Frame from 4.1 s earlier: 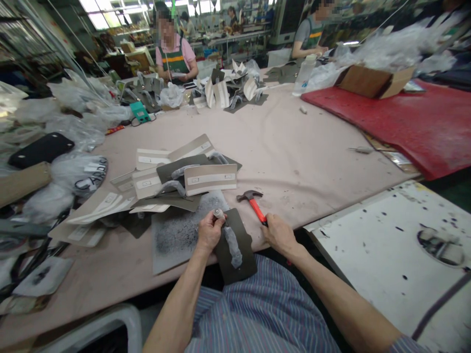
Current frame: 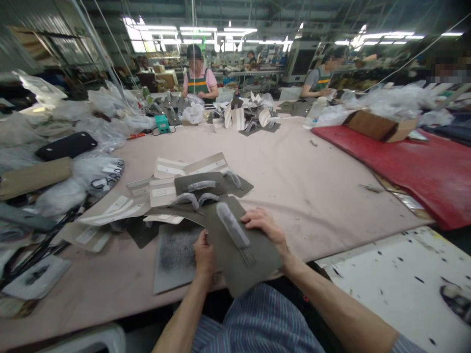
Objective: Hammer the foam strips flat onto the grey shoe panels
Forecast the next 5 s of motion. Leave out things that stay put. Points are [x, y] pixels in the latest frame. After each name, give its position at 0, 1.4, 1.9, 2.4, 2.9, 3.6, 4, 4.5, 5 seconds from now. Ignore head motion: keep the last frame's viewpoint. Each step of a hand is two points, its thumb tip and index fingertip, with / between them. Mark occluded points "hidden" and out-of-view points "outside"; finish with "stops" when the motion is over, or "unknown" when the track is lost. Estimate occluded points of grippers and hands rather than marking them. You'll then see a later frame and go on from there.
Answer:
red-handled claw hammer: hidden [275, 249] [272, 238] [274, 239] [279, 249] [279, 249] [279, 249] [280, 253] [268, 241]
grey panel with wrapped strip: [240, 243] [238, 271] [239, 275] [239, 272] [238, 271] [237, 267] [238, 269] [239, 269] [239, 272]
left hand: [217, 235]/[215, 232] [231, 240]/[232, 237] [232, 243]/[235, 242] [232, 243]/[235, 239] [234, 241]/[232, 237] [230, 234]/[226, 231] [229, 235]/[227, 232] [231, 238]/[232, 235] [231, 239]/[232, 238]
right hand: [254, 229]/[248, 230] [267, 248]/[268, 250] [268, 241]/[276, 248] [275, 248]/[280, 252] [243, 280]/[234, 277] [232, 269]/[237, 255] [252, 249]/[256, 241] [272, 251]/[273, 253] [265, 240]/[272, 247]

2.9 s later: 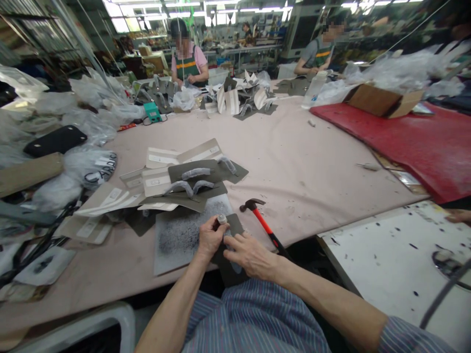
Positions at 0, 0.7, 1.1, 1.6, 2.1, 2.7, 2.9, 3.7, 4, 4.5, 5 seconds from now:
red-handled claw hammer: [268, 229] [268, 229] [268, 229] [272, 232] [255, 220] [264, 214] [278, 199] [272, 227] stops
metal punch tool: [222, 221] [214, 214] [217, 216] [221, 216] [223, 220] [225, 221] [224, 219] [223, 219] [226, 220] [199, 225] [200, 225]
grey panel with wrapped strip: [233, 251] [233, 248] [233, 249] [234, 249] [234, 252] [235, 251] [234, 249] [234, 249] [235, 245] [234, 224] hidden
left hand: [229, 224]/[226, 221] [224, 218]/[220, 215] [224, 219]/[222, 216] [226, 221]/[227, 219] [226, 223]/[228, 222] [227, 224]/[230, 220] [227, 224]/[229, 221] [227, 223]/[228, 218] [230, 223]/[229, 221] [206, 225]/[205, 221] [202, 226]/[206, 224]
right hand: [237, 258]/[229, 256] [227, 249]/[232, 237] [246, 231]/[250, 223] [266, 231]/[267, 233] [256, 220]/[262, 227] [264, 216]/[269, 224] [269, 210]/[271, 219] [236, 241]/[235, 229] [232, 254]/[230, 240] [246, 213]/[240, 213] [172, 208]/[171, 199]

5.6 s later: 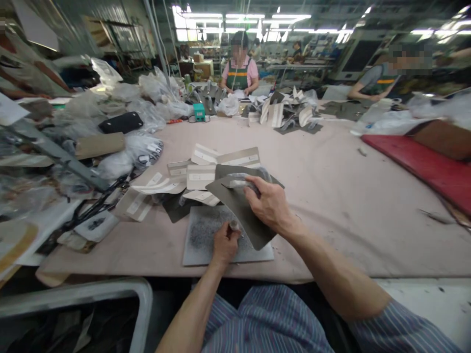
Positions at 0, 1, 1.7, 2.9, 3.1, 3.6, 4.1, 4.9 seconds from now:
red-handled claw hammer: hidden [308, 249] [314, 226] [307, 248] stops
metal punch tool: [233, 227] [250, 222] [254, 226] [254, 229] [245, 215] [233, 219] [235, 216] [254, 223]
grey panel with wrapped strip: [241, 204] [258, 263] [257, 262] [258, 263] [257, 255] [257, 256] [268, 251] [259, 265]
left hand: [238, 232]/[238, 227] [257, 227]/[255, 223] [257, 232]/[259, 230] [259, 233]/[259, 230] [254, 223]/[250, 221] [244, 223]/[238, 218] [246, 220]/[240, 215] [263, 230]/[258, 224]
right hand: [246, 190]/[244, 181] [299, 250]/[303, 244] [306, 238]/[304, 246] [264, 257]/[265, 242] [258, 263]/[254, 250] [273, 259]/[264, 244] [276, 258]/[278, 257] [293, 254]/[296, 242]

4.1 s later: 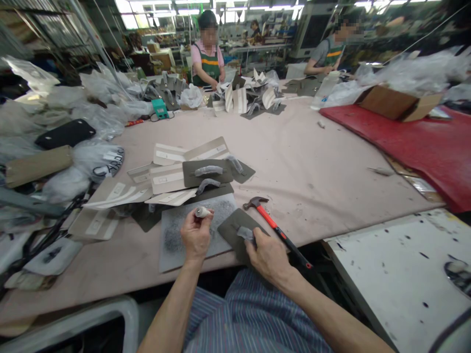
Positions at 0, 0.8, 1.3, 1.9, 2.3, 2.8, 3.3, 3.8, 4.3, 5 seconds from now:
red-handled claw hammer: [274, 226] [274, 226] [271, 232] [268, 228] [271, 229] [277, 215] [273, 219] stops
metal punch tool: [201, 213] [224, 215] [227, 217] [232, 222] [234, 224] [233, 220] [227, 220] [210, 223] [208, 225] [211, 223]
grey panel with wrapped strip: [245, 236] [240, 251] [240, 253] [241, 253] [242, 254] [240, 252] [238, 245] [246, 214] hidden hidden
left hand: [212, 214]/[207, 210] [233, 218]/[229, 214] [233, 222]/[232, 218] [234, 225]/[237, 224] [235, 226]/[238, 223] [235, 226]/[238, 223] [233, 220]/[230, 218] [216, 225]/[214, 222] stops
right hand: [248, 241]/[251, 240] [262, 234]/[265, 222] [270, 237]/[271, 237] [272, 230]/[279, 237] [275, 231]/[281, 238] [279, 220]/[281, 229] [236, 248]/[236, 240] [262, 205]/[257, 202] [199, 199]/[196, 192] [235, 164]/[237, 162]

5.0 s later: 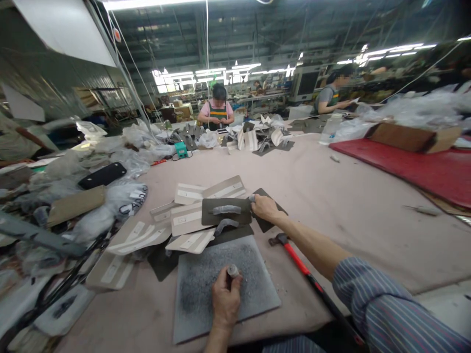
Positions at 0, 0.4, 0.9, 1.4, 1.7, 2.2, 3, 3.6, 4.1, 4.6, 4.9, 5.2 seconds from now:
red-handled claw hammer: [302, 269] [302, 269] [302, 269] [305, 270] [304, 272] [302, 278] [307, 247] [311, 282] [313, 283] [312, 281] [312, 281] [287, 267]
metal punch tool: [233, 273] [231, 271] [250, 258] [253, 260] [252, 258] [254, 259] [257, 262] [261, 267] [261, 268] [259, 265] [251, 259] [252, 257]
grey panel with wrapped strip: [266, 209] [279, 311] [274, 314] [276, 314] [276, 315] [277, 315] [275, 316] [276, 317] [275, 318] [278, 318] [274, 310] [276, 313]
left hand: [239, 274]/[236, 269] [239, 274]/[236, 269] [260, 263]/[255, 257] [261, 266]/[259, 262] [260, 265]/[259, 262] [262, 264]/[260, 262] [263, 270]/[265, 270] [264, 273]/[267, 273] [264, 273]/[267, 271] [266, 271]/[264, 265] [261, 263]/[255, 259] [262, 264]/[256, 262]
right hand: [254, 203]/[255, 200] [274, 290]/[270, 266] [276, 318]/[271, 294] [314, 289]/[314, 279] [316, 291]/[316, 286] [310, 295]/[310, 289] [307, 259]/[312, 271] [324, 292]/[331, 302] [317, 294]/[324, 301] [278, 305]/[274, 277] [271, 312]/[263, 293] [290, 297]/[273, 274]

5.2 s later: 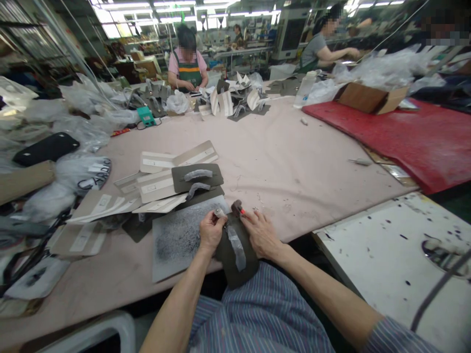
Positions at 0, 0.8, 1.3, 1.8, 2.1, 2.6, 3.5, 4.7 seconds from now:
red-handled claw hammer: [247, 216] [265, 214] [265, 221] [265, 221] [265, 221] [265, 219] [252, 226] [257, 209]
metal punch tool: [219, 213] [217, 214] [202, 212] [214, 213] [214, 217] [216, 218] [220, 224] [222, 222]
grey panel with wrapped strip: [237, 249] [237, 250] [228, 251] [232, 248] [232, 252] stops
left hand: [226, 217]/[223, 216] [226, 217]/[222, 216] [211, 211]/[208, 211] [222, 216]/[219, 215] [223, 220]/[220, 217] [224, 222]/[222, 219] [225, 226]/[227, 224] [225, 227]/[226, 218]
right hand: [249, 237]/[237, 224] [264, 218]/[260, 210] [237, 236]/[236, 236] [226, 254]/[230, 233] [223, 255]/[229, 236] [263, 230]/[268, 224] [257, 227]/[262, 231] [256, 227]/[251, 216]

